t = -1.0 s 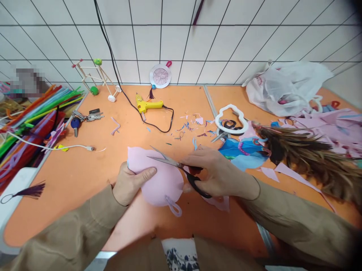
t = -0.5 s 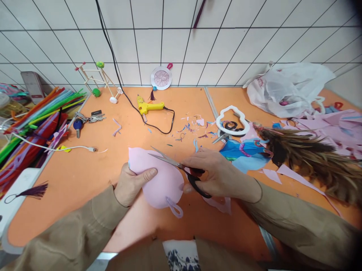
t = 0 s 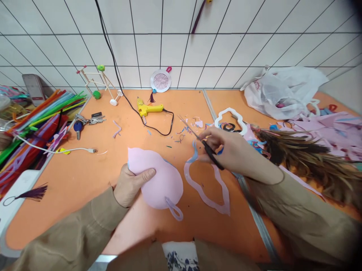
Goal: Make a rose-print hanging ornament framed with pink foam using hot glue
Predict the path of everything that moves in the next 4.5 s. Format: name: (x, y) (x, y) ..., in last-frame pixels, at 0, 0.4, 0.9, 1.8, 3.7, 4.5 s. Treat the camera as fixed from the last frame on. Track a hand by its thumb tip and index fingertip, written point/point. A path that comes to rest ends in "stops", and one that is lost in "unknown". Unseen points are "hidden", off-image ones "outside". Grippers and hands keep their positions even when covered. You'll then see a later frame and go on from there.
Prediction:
rose-print ornament with pink foam backing and tassel: (158, 180) (152, 170) (159, 176) (160, 169) (162, 167) (162, 167)
black-handled scissors: (203, 143) (214, 129) (211, 133) hidden (206, 147) (206, 147)
yellow hot glue gun: (148, 109) (148, 109) (148, 109) (145, 110) (168, 144) (165, 144)
left hand: (155, 168)/(156, 161) (150, 176)/(159, 173) (151, 186)/(171, 180) (166, 196)/(167, 184) (157, 178)/(162, 173) (155, 178)/(162, 172)

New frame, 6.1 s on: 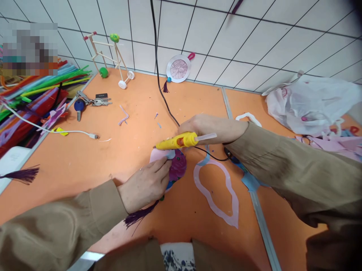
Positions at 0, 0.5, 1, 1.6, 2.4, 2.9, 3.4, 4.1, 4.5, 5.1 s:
rose-print ornament with pink foam backing and tassel: (171, 167) (170, 165) (170, 167) (165, 168) (161, 167) (160, 170) (161, 167) (163, 165) (162, 157) (163, 155)
yellow hot glue gun: (179, 142) (187, 117) stops
left hand: (161, 176)/(170, 172) (163, 171)/(172, 166) (164, 169)/(168, 163) (159, 155)/(154, 144) (160, 153)/(156, 142) (163, 150)/(154, 157) (165, 142)/(151, 157) (169, 146)/(157, 154) (163, 138)/(153, 149) (163, 140)/(159, 149)
right hand: (181, 143)/(186, 143) (198, 118)/(185, 107) (175, 138)/(169, 131) (172, 147)/(163, 139) (166, 148)/(159, 142) (161, 149)/(160, 152) (163, 145)/(165, 150) (164, 142)/(168, 148) (173, 125)/(172, 137) (169, 133)/(173, 138)

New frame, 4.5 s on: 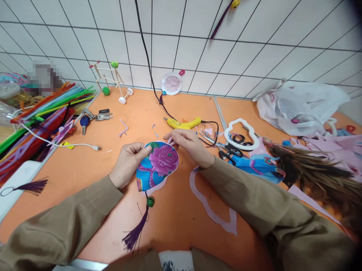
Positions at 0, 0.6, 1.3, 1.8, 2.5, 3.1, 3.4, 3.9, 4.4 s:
rose-print ornament with pink foam backing and tassel: (158, 164) (158, 162) (156, 149) (166, 158) (167, 166) (167, 170) (164, 167) (159, 164) (158, 162)
left hand: (157, 147)/(150, 157) (157, 149)/(155, 157) (159, 150)/(158, 159) (168, 166)/(165, 177) (170, 172)/(169, 177) (172, 177)/(171, 176) (170, 173)/(168, 174) (166, 169)/(162, 170) (164, 166)/(160, 172)
right hand: (166, 135)/(166, 145) (162, 142)/(168, 146) (158, 157)/(166, 158) (165, 181)/(175, 177) (170, 182)/(175, 183) (173, 180)/(175, 183) (168, 190)/(173, 186) (166, 200)/(165, 196) (161, 196)/(166, 197)

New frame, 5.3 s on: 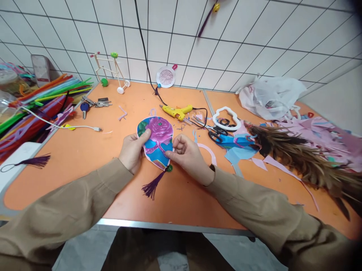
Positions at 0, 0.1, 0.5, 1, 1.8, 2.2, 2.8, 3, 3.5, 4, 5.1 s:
rose-print ornament with pink foam backing and tassel: (157, 140) (156, 139) (156, 138) (156, 140) (157, 140) (157, 147) (152, 146) (151, 147) (150, 144) (160, 140) (158, 138)
left hand: (158, 130)/(153, 140) (155, 128)/(150, 139) (153, 127)/(152, 137) (150, 128)/(154, 130) (140, 123)/(142, 125) (143, 120)/(142, 127) (150, 129)/(149, 133) (148, 127)/(147, 131) (145, 126)/(144, 128) (139, 140)/(156, 123) (157, 141)/(163, 137)
right hand: (162, 152)/(175, 147) (162, 152)/(175, 148) (163, 147)/(168, 142) (164, 149)/(172, 153) (164, 148)/(173, 152) (164, 150)/(173, 154) (161, 159)/(171, 156) (161, 158)/(169, 155) (163, 152)/(170, 155) (171, 141)/(175, 146) (166, 148)/(167, 153)

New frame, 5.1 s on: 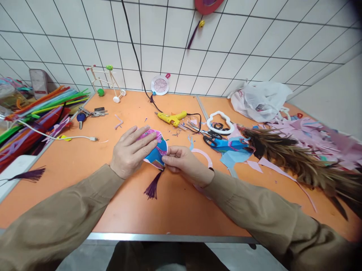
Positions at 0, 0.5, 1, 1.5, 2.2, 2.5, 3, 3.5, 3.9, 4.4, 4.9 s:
rose-print ornament with pink foam backing and tassel: (153, 146) (154, 146) (156, 146) (144, 153) (144, 149) (148, 153) (151, 153) (154, 146) stops
left hand: (152, 149)/(159, 145) (146, 139)/(151, 134) (146, 138)/(129, 110) (118, 113)/(134, 129) (139, 130)/(138, 129) (127, 126)/(126, 120) (149, 155)/(151, 144) (141, 135)/(148, 131) (159, 170)/(162, 166) (156, 164)/(164, 165) (161, 166)/(164, 166)
right hand: (160, 156)/(163, 161) (160, 158)/(166, 160) (165, 158)/(166, 162) (157, 168)/(162, 169) (159, 165)/(165, 167) (159, 165)/(166, 166) (159, 163)/(164, 165) (164, 161)/(167, 161) (164, 163)/(166, 165) (172, 162)/(166, 169) (170, 177)/(167, 181)

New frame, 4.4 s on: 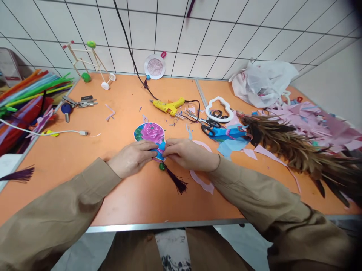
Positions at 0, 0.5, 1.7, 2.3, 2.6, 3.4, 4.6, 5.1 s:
rose-print ornament with pink foam backing and tassel: (152, 138) (152, 140) (154, 140) (157, 142) (161, 141) (152, 128) (149, 130) (146, 128)
left hand: (153, 158)/(160, 158) (158, 159)/(160, 159) (143, 132)/(141, 123) (148, 133)/(145, 115) (154, 128)/(148, 111) (157, 132)/(156, 131) (160, 135)/(154, 132) (156, 135)/(151, 133)
right hand: (168, 154)/(163, 161) (167, 169)/(165, 173) (175, 138)/(169, 141) (165, 139)/(161, 133) (162, 138)/(163, 129) (162, 142)/(169, 140) (164, 139)/(172, 143) (165, 136)/(171, 142)

